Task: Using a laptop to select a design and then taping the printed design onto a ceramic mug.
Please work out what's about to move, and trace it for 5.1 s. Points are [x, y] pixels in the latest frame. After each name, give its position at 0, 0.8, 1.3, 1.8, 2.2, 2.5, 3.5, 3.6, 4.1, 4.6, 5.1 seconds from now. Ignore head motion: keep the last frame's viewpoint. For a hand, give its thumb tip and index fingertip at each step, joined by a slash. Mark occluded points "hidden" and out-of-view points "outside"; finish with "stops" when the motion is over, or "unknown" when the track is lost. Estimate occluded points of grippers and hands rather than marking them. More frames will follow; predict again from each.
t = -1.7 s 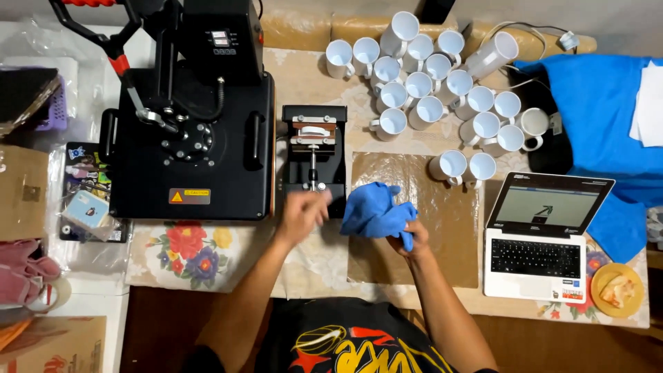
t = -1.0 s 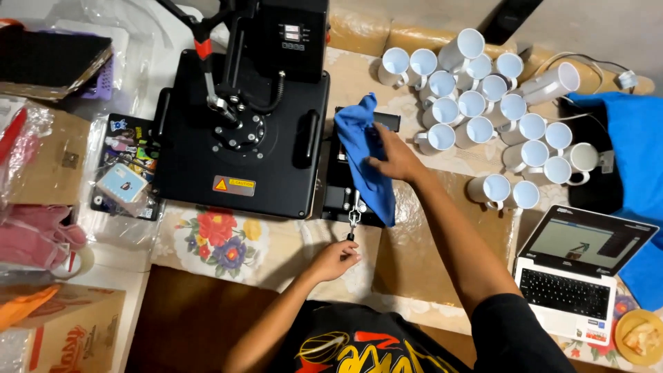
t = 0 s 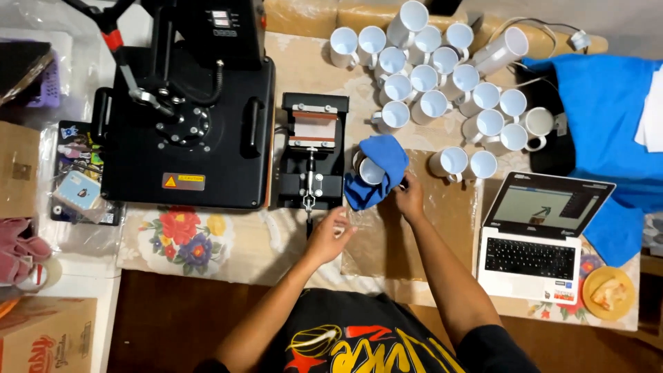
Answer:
blue cloth: [381, 168] [409, 228] [407, 197] [426, 215] [428, 226] [414, 214] [412, 204] [414, 207] [460, 233] stops
white ceramic mug: [370, 170] [407, 219] [407, 173] [415, 176] [415, 176] [416, 174] [430, 158] stops
brown and white wrap sheet: hidden [377, 195] [365, 243] [368, 245] [371, 248] [366, 250] [369, 247] [372, 245] [406, 229] [419, 228] [378, 225]
left hand: [355, 230]/[346, 210] [362, 197]/[362, 196] [351, 253]/[350, 252] [355, 249]/[356, 245] [358, 248]/[358, 245] [354, 250]/[352, 249] [358, 246]/[356, 246] [359, 243]/[358, 243] [389, 227]/[392, 226] [409, 229]/[407, 211] [365, 224]/[348, 215]
right hand: [390, 185]/[394, 176] [423, 238]/[424, 225] [412, 201]/[417, 204] [441, 229]/[445, 228] [432, 223]/[433, 223] [414, 193]/[424, 196] [420, 185]/[431, 188] [422, 192]/[432, 195] [472, 236]/[484, 231] [434, 219]/[435, 203] [366, 131]/[374, 128]

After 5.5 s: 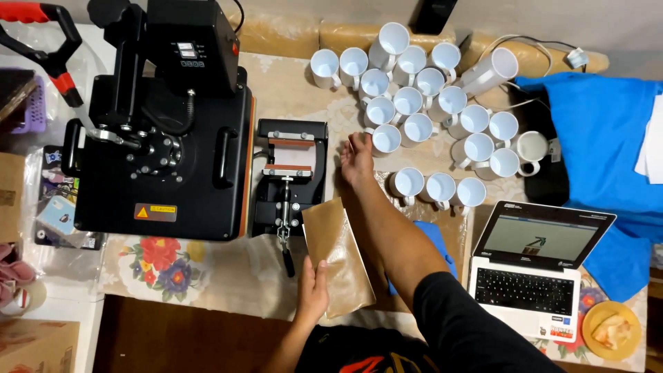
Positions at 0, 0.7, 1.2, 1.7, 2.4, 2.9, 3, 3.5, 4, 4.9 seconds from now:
white ceramic mug: [384, 140] [368, 159] [383, 265] [412, 263] [374, 292] [338, 295] [332, 296] [319, 297] [344, 303] [436, 320]
brown and white wrap sheet: [338, 257] [324, 235] [345, 252] [391, 271] [368, 295] [333, 297] [327, 298] [317, 302] [341, 308] [429, 320]
left hand: [322, 261]/[322, 252] [309, 244]/[306, 238] [343, 235]/[360, 232] [386, 259]/[392, 253] [376, 288]/[370, 255] [350, 299]/[345, 262] [342, 307]/[338, 263] [343, 316]/[337, 275] [365, 330]/[355, 281] [458, 332]/[445, 295]
right hand: [353, 133]/[366, 129] [360, 173]/[367, 179] [413, 265]/[421, 261] [432, 264]/[443, 256] [400, 285]/[406, 278] [354, 308]/[378, 299] [351, 304]/[373, 295] [339, 311]/[357, 305] [365, 306]/[386, 301] [447, 316]/[462, 304]

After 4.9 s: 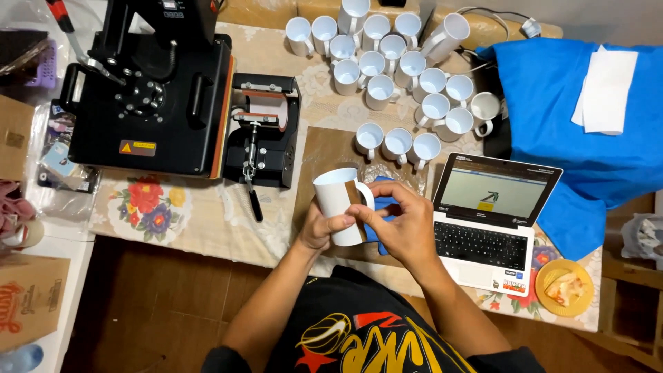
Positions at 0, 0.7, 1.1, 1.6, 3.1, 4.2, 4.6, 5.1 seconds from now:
white ceramic mug: [341, 203] [349, 212] [332, 196] [301, 121] [274, 112] [272, 111] [262, 109] [247, 104]
brown and white wrap sheet: [340, 210] [349, 219] [333, 203] [299, 130] [267, 111] [267, 111] [258, 109] [242, 106]
mug press lever with black grip: [255, 205] [255, 205] [255, 205] [255, 205] [248, 200] [259, 207] [258, 207] [231, 212]
left hand: [363, 220]/[357, 192] [362, 227]/[361, 198] [355, 212]/[344, 188] [290, 174]/[266, 148] [259, 210]/[251, 203] [275, 217]/[268, 212] [275, 222]/[266, 212] [257, 241]/[242, 203]
right hand: [354, 206]/[369, 197] [364, 218]/[380, 206] [341, 203]/[357, 184] [304, 128]/[321, 118] [313, 119]/[310, 116] [307, 118]/[303, 115] [283, 116]/[281, 111] [253, 107]/[249, 103]

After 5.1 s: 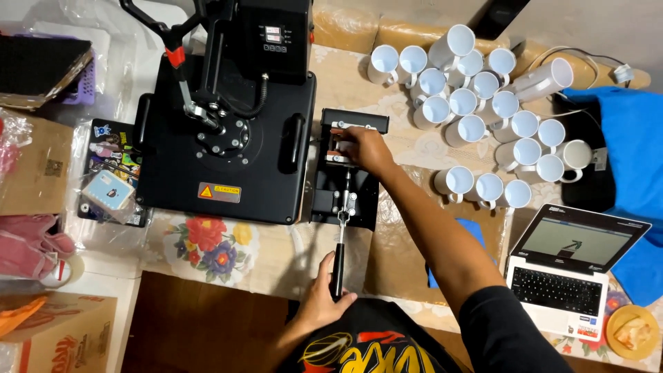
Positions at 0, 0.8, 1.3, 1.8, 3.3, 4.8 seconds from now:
white ceramic mug: [343, 145] [361, 152] stops
brown and white wrap sheet: [338, 147] [360, 160] stops
mug press lever with black grip: [338, 271] [364, 172] [383, 200] stops
left hand: [355, 296]/[333, 252] [375, 179]/[352, 155] [466, 284]/[466, 274] [497, 281]/[500, 268] [504, 309]/[490, 280] [487, 293]/[490, 278]
right hand: [346, 148]/[341, 142] [439, 258]/[441, 254] [512, 296]/[513, 296] [515, 337]/[520, 323] [524, 322]/[520, 312] [522, 324]/[524, 314]

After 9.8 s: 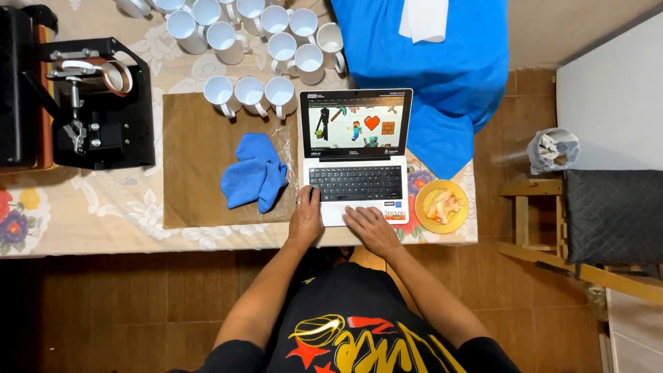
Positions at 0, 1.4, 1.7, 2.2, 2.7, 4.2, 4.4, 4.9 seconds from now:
right hand: [356, 225]/[342, 216] [357, 225]/[353, 207] [356, 226]/[347, 212] [356, 225]/[352, 213] stops

